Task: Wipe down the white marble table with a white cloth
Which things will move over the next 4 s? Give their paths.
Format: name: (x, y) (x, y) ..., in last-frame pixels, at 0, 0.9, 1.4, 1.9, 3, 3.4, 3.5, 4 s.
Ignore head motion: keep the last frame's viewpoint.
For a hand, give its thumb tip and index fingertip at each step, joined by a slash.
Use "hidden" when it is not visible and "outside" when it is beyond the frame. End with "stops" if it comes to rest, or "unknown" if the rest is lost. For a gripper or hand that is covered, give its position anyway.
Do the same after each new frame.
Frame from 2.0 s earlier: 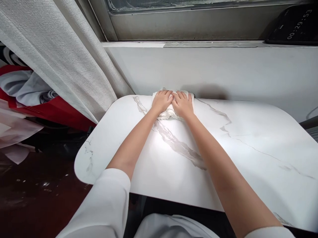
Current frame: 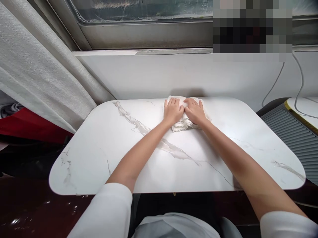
white cloth: (185, 114) (211, 111) (219, 145) (267, 180) (234, 110) (235, 109) (238, 112) (269, 155)
left hand: (181, 105)/(181, 101) (209, 104)/(204, 99) (222, 138)/(215, 124) (276, 178)/(260, 151) (234, 103)/(232, 96) (237, 104)/(232, 96) (240, 108)/(235, 99) (273, 154)/(265, 134)
right hand: (187, 107)/(183, 103) (212, 104)/(206, 99) (222, 136)/(214, 125) (270, 168)/(254, 150) (234, 99)/(228, 95) (239, 102)/(232, 96) (241, 105)/(234, 99) (273, 146)/(260, 133)

